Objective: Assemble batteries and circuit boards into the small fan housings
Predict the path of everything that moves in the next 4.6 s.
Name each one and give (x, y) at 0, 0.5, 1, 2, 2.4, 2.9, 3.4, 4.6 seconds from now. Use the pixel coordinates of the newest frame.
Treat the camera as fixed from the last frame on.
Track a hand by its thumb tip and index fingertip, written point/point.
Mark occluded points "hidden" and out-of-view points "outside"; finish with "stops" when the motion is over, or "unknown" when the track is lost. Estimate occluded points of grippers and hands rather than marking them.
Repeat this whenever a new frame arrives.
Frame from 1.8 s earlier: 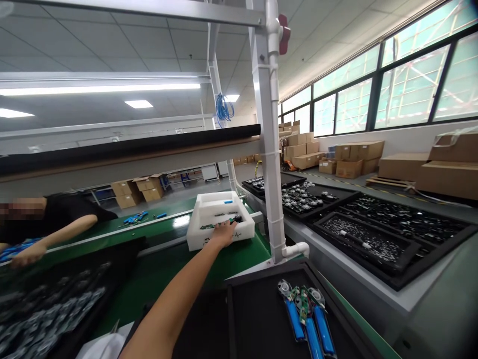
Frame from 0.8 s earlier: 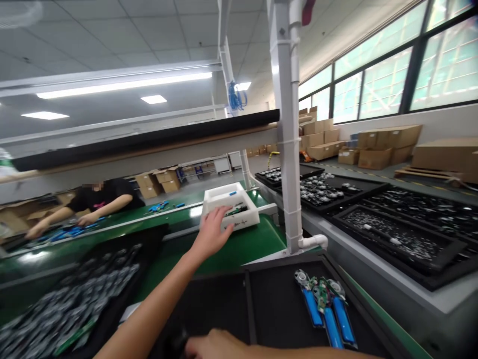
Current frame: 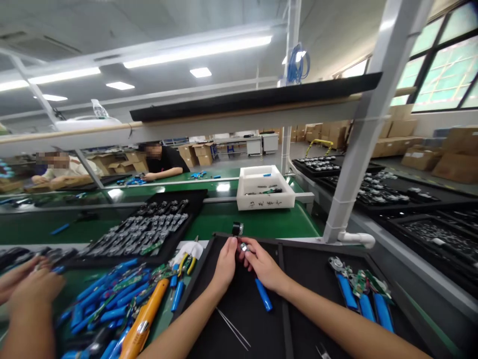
right hand: (245, 250)/(240, 240) (242, 254)/(240, 254) (242, 255)/(239, 255) stops

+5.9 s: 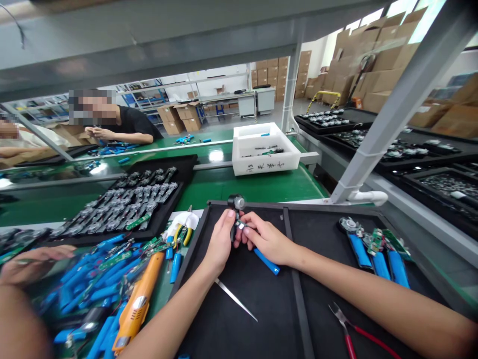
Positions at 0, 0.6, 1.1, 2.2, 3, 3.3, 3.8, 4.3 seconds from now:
black fan housing: (235, 211) (232, 210) (224, 210) (218, 208) (207, 207) (208, 207) (206, 206) (212, 206)
blue battery wired to circuit board: (262, 256) (262, 256) (261, 256) (237, 226) (231, 222) (231, 221) (231, 222) (235, 223)
left hand: (234, 210)/(245, 217) (229, 209)/(241, 214) (219, 209)/(233, 212) (213, 207)/(228, 209) (200, 205)/(217, 205) (200, 205)/(217, 205) (202, 205)/(219, 205) (207, 206)/(222, 206)
right hand: (245, 229)/(240, 229) (244, 229)/(241, 228) (242, 231)/(241, 240) (242, 233)/(246, 247) (242, 234)/(239, 245) (243, 235)/(240, 247) (243, 235)/(241, 248) (240, 235)/(241, 243)

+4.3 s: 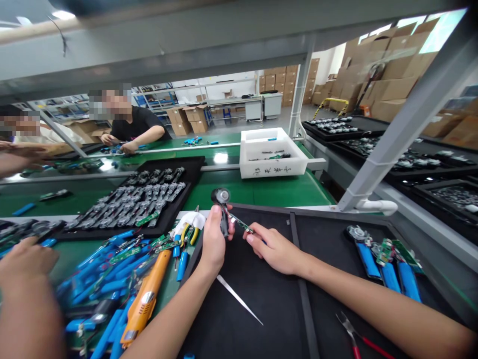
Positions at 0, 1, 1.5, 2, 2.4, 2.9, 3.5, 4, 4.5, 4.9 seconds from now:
black fan housing: (222, 207) (226, 208) (247, 219) (272, 232) (268, 230) (267, 230) (246, 211) (245, 216) (262, 215) (267, 225)
blue battery wired to circuit board: (243, 225) (244, 228) hidden hidden hidden hidden (245, 243) (259, 259) (263, 254) (259, 253)
left hand: (217, 207)/(231, 207) (222, 207)/(237, 208) (252, 226)/(247, 217) (273, 244)/(262, 235) (269, 247)/(260, 232) (267, 247)/(261, 231) (238, 217)/(249, 220) (246, 217)/(254, 220) (264, 237)/(260, 235) (260, 236)/(259, 235)
right hand: (248, 238)/(249, 245) (249, 239)/(248, 246) (247, 249)/(249, 253) (248, 269)/(253, 270) (247, 267)/(254, 273) (247, 266)/(250, 270) (245, 255)/(253, 260) (258, 223)/(257, 212) (274, 198)/(276, 198) (269, 197)/(273, 206)

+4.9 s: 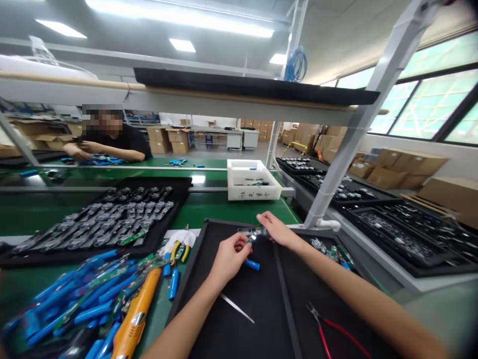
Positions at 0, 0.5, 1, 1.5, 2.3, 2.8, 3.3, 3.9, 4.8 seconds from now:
black fan housing: (260, 233) (324, 304) stops
blue battery wired to circuit board: (251, 260) (259, 264) (278, 281) (272, 279) stops
red-handled cutting pliers: (329, 329) (329, 329) (365, 358) (332, 357) (329, 358) stops
left hand: (252, 246)/(250, 246) (261, 258)/(263, 261) (293, 294)/(295, 296) (301, 312)/(304, 310) (303, 316)/(308, 312) stops
right hand: (258, 215)/(260, 223) (316, 313)/(308, 286) (376, 354)/outside outside/(319, 344) outside/(316, 348) outside/(319, 355) outside/(318, 355) outside outside

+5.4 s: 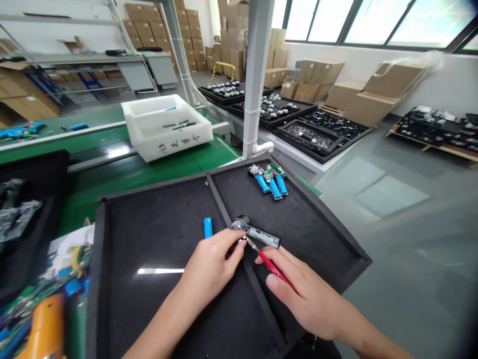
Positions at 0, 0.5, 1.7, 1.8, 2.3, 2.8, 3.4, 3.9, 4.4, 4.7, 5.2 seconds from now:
black fan housing: (255, 233) (255, 233) (253, 229) (249, 224) (256, 225) (257, 221) (256, 223) (241, 229) (245, 222) (254, 255) (254, 255)
blue battery wired to circuit board: (209, 229) (208, 229) (232, 234) (230, 230) (239, 233) (214, 229) (214, 231) (230, 238) (228, 236) (194, 206) (170, 229)
red-handled cutting pliers: (267, 261) (263, 256) (261, 247) (264, 245) (269, 256) (268, 254) (268, 252) (262, 256) (267, 247) (283, 265) (281, 246)
left hand: (243, 244)/(249, 236) (243, 243)/(250, 236) (240, 234)/(241, 236) (239, 232)/(241, 231) (245, 236)/(251, 231) (245, 237)/(251, 230) (243, 238)/(250, 230) (238, 238)/(239, 243) (234, 233)/(235, 237) (175, 195)/(173, 186) (121, 324)/(116, 298)
right hand: (268, 278)/(257, 261) (271, 267)/(263, 276) (270, 256)/(260, 267) (272, 255)/(262, 265) (270, 264)/(265, 269) (271, 263)/(266, 271) (273, 259)/(267, 272) (272, 264)/(262, 277) (275, 254)/(264, 266) (282, 282)/(275, 270) (294, 264)/(286, 244)

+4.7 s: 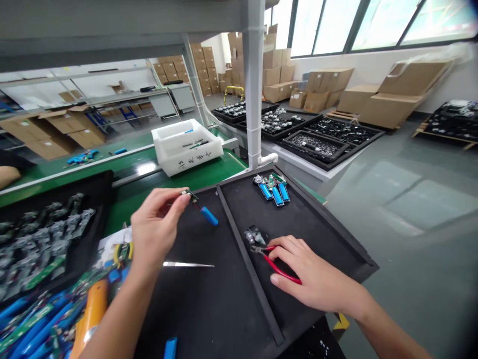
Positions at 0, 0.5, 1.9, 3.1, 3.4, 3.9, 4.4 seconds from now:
blue battery wired to circuit board: (203, 209) (186, 230) stops
red-handled cutting pliers: (277, 260) (280, 247) (277, 253) stops
blue battery wired to circuit board: (171, 349) (171, 349) (193, 302) (182, 345) (178, 343) (180, 337) (182, 337)
left hand: (188, 200)/(186, 193) (148, 300)/(145, 280) (198, 319)/(202, 316) (191, 341)/(195, 330) (191, 343)/(192, 338) (189, 335)/(191, 327) (192, 333)/(194, 326)
right hand: (276, 276)/(271, 266) (291, 263)/(284, 246) (202, 313)/(210, 318) (198, 331)/(198, 334) (197, 330)/(199, 333) (196, 324)/(197, 327) (199, 325)/(201, 325)

